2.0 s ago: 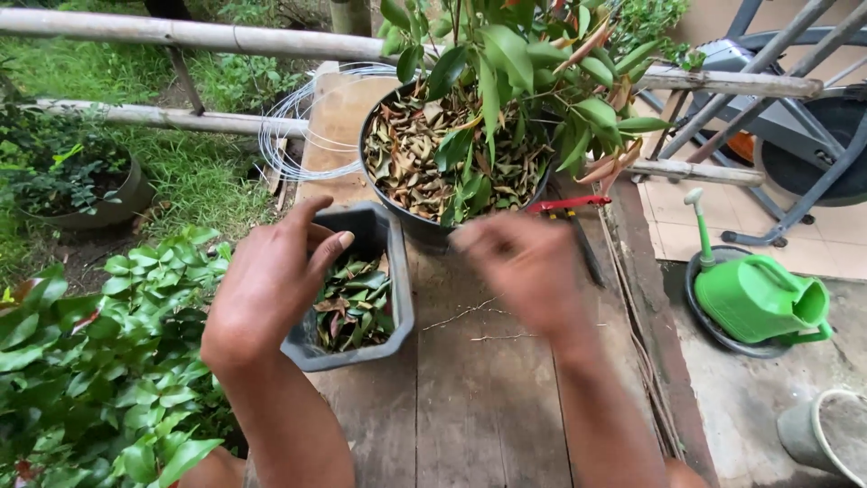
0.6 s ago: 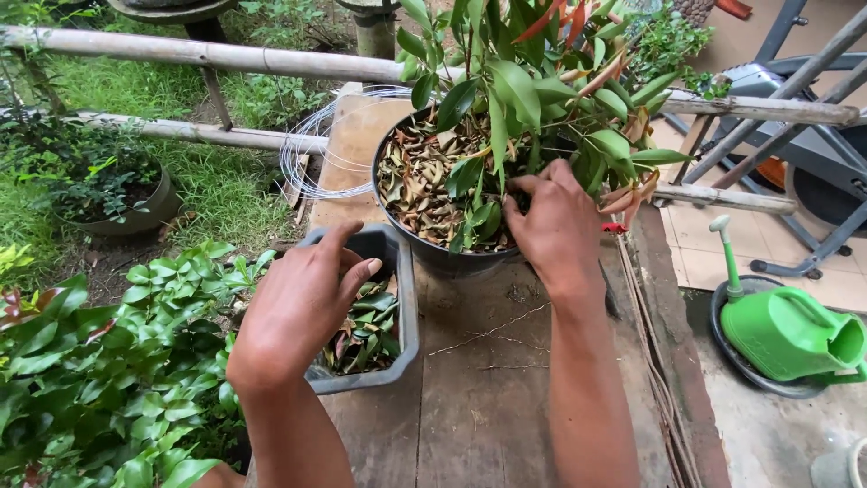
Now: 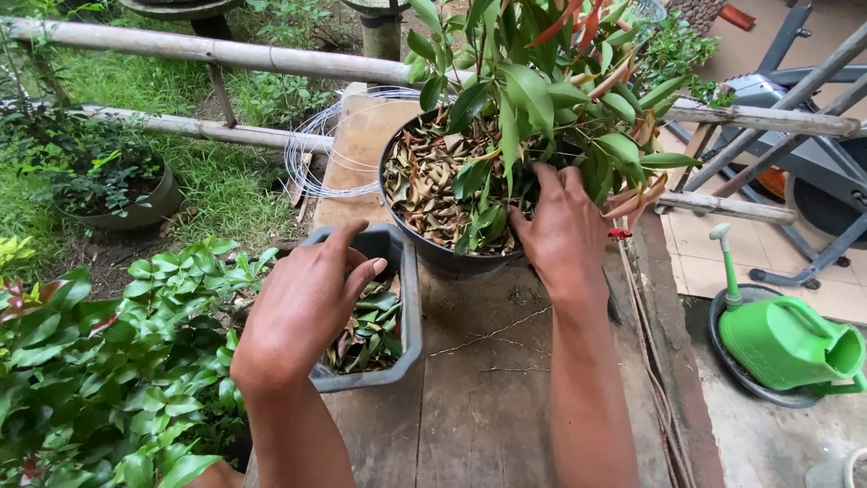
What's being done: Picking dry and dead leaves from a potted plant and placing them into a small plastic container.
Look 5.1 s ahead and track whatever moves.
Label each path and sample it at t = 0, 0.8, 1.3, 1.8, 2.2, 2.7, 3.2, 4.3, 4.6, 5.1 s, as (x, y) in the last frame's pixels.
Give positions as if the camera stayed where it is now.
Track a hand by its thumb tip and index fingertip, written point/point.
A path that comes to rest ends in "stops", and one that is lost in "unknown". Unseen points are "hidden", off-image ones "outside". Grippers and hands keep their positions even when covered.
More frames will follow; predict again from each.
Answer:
dark green leaf: hidden hidden hidden hidden hidden hidden (533, 176) (386, 244) (379, 253) (368, 266)
left hand: (378, 267)/(364, 235) (380, 268)/(368, 234) (379, 268)/(367, 236) (381, 270)/(369, 236) (380, 272)/(372, 235) (422, 269)/(422, 228) (457, 254)/(455, 229) (369, 245)/(378, 240) (385, 246)/(391, 248) (340, 271)/(342, 270)
right hand: (513, 213)/(536, 163) (516, 216)/(517, 169) (525, 199)/(527, 182) (514, 222)/(498, 182) (521, 194)/(531, 163) (521, 172)/(521, 160) (539, 170)/(541, 156) (386, 259)/(388, 261) (379, 262)/(377, 266) (390, 265)/(373, 239)

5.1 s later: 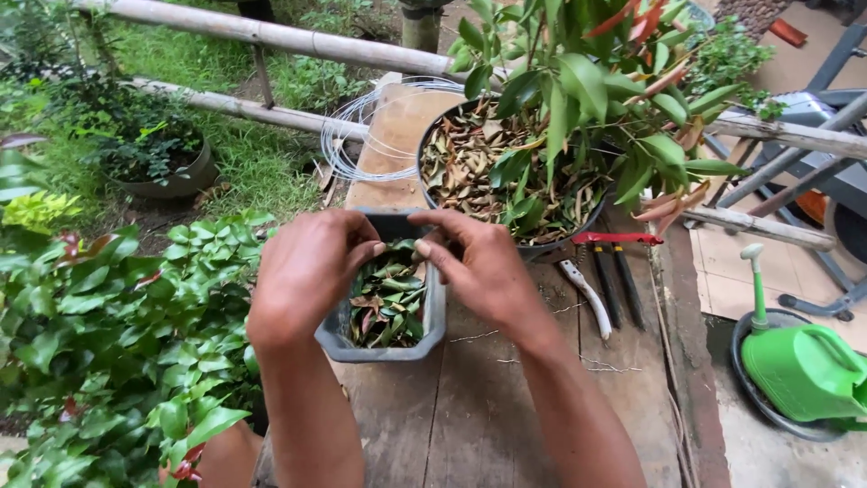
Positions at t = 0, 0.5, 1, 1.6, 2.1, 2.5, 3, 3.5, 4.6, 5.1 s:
small narrow green leaf: hidden hidden hidden hidden hidden hidden hidden hidden (573, 202) (461, 227)
left hand: (375, 249)/(376, 249) (397, 246)/(398, 248) (402, 232)/(403, 254) (449, 241)/(444, 210) (482, 252)/(487, 221) (478, 252)/(484, 221) (482, 251)/(485, 233) (481, 250)/(483, 235) (494, 245)/(493, 221) (462, 232)/(452, 223)
right hand: (425, 247)/(411, 221) (410, 251)/(401, 236) (415, 228)/(417, 227) (578, 209)/(577, 187) (554, 217)/(563, 182) (571, 193)/(577, 175) (575, 186)/(577, 173) (569, 189)/(575, 173) (576, 215)/(575, 197) (574, 209)/(572, 187)

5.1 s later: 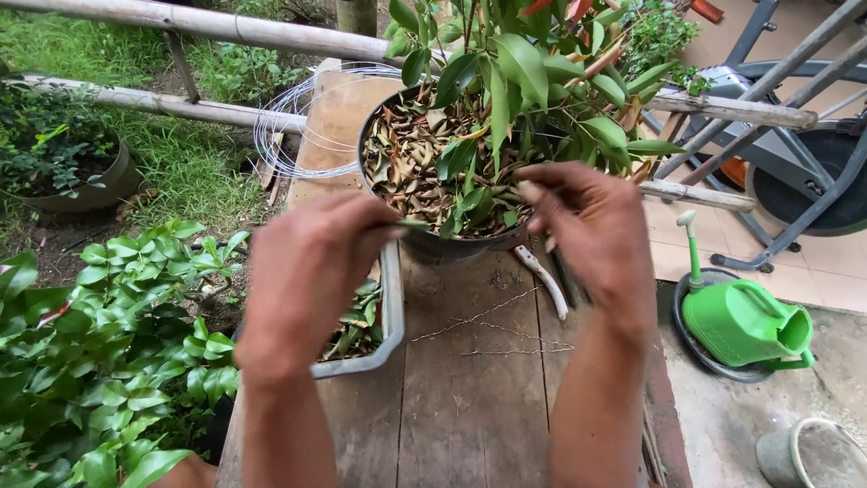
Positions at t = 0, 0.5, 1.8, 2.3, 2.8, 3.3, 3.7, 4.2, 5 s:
left hand: (411, 231)/(400, 222) (357, 256)/(354, 205) (388, 233)/(383, 226) (389, 250)/(409, 233) (427, 245)/(464, 199) (449, 235)/(464, 181) (455, 239)/(464, 190) (459, 247)/(464, 197) (463, 247)/(467, 196)
right hand: (524, 197)/(520, 175) (511, 211)/(506, 181) (520, 201)/(513, 178) (479, 189)/(487, 184) (486, 192)/(473, 154) (481, 224)/(489, 187) (517, 189)/(522, 162) (509, 210)/(498, 186) (528, 177)/(512, 182)

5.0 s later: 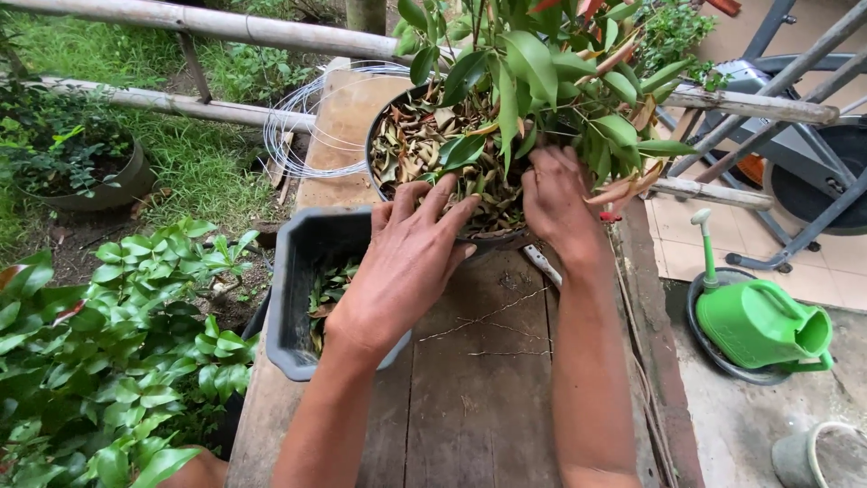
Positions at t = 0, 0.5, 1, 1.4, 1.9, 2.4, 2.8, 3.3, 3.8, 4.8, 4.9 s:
left hand: (471, 247)/(475, 196) (472, 249)/(477, 196) (475, 253)/(480, 201) (472, 264)/(499, 209) (497, 276)/(502, 218) (494, 280)/(499, 217) (494, 287)/(501, 221) (483, 264)/(486, 216) (477, 268)/(479, 215) (505, 237)/(499, 188) (508, 236)/(506, 184)
right hand: (537, 177)/(521, 181) (551, 173)/(540, 148) (520, 180)/(527, 163) (511, 182)/(516, 164) (528, 187)/(528, 172) (516, 173)/(514, 160) (542, 150)/(544, 140) (532, 169)/(537, 146) (519, 181)/(522, 149) (539, 229)/(534, 202) (532, 240)/(527, 211)

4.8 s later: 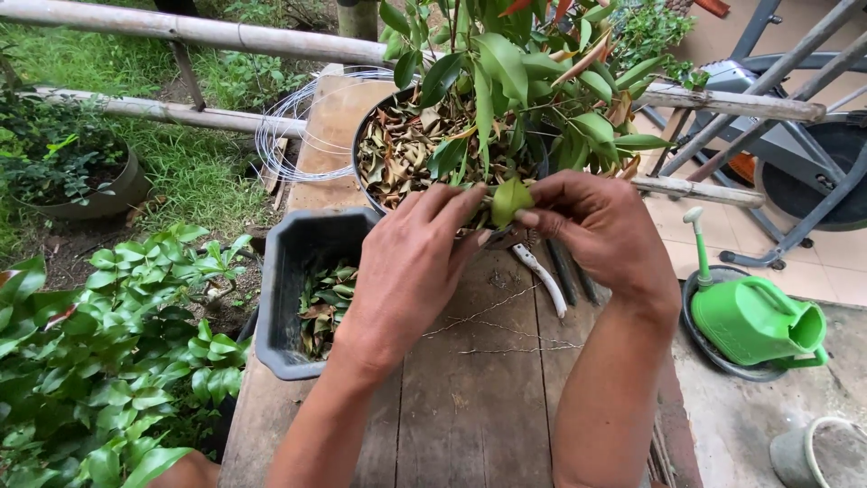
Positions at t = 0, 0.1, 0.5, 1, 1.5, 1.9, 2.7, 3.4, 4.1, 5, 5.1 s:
broad light green leaf: (509, 201) (500, 206) (351, 172) (341, 273) hidden hidden hidden hidden hidden hidden hidden
left hand: (487, 233)/(480, 185) (489, 232)/(486, 181) (355, 199)/(345, 192) (340, 248)/(327, 229) (393, 252)/(382, 213) (405, 252)/(397, 210) (433, 224)/(419, 206) (359, 250)/(345, 224) (413, 250)/(409, 213) (429, 246)/(427, 212) (427, 247)/(428, 211)
right hand: (521, 225)/(516, 199) (514, 236)/(508, 208) (556, 172)/(554, 159) (524, 203)/(516, 184) (513, 205)/(504, 191) (505, 184)/(500, 172) (470, 222)/(492, 174) (496, 191)/(496, 168) (503, 167)/(512, 158) (517, 168)/(528, 150) (509, 177)/(513, 159)

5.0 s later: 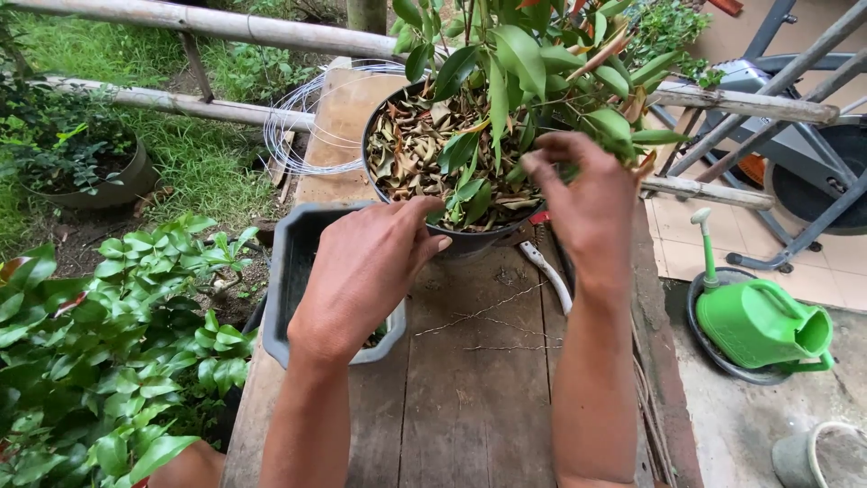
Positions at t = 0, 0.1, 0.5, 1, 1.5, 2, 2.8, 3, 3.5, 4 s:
pointed green leaf: hidden hidden hidden hidden (509, 201) (359, 239) (347, 250) (344, 252) (337, 259) (337, 259)
pale tan dry leaf: hidden hidden hidden hidden hidden hidden (515, 146) (520, 139) (491, 171) (472, 184)
small orange-brown dry leaf: hidden hidden hidden hidden hidden hidden (516, 213) (519, 212) (516, 211) (383, 235)
left hand: (439, 240)/(438, 206) (437, 241)/(438, 206) (437, 244)/(440, 208) (436, 241)/(439, 206) (469, 218)/(466, 181) (356, 246)/(353, 247) (412, 238)/(410, 197) (434, 242)/(434, 202) (497, 230)/(497, 213) (364, 247)/(355, 255)
right hand: (529, 164)/(540, 146) (520, 173)/(525, 154) (537, 200)/(528, 181) (530, 176)/(533, 165) (513, 205)/(508, 192) (518, 180)/(519, 149) (530, 157)/(530, 152) (538, 142)/(539, 143) (514, 173)/(516, 170) (502, 188)/(502, 181)

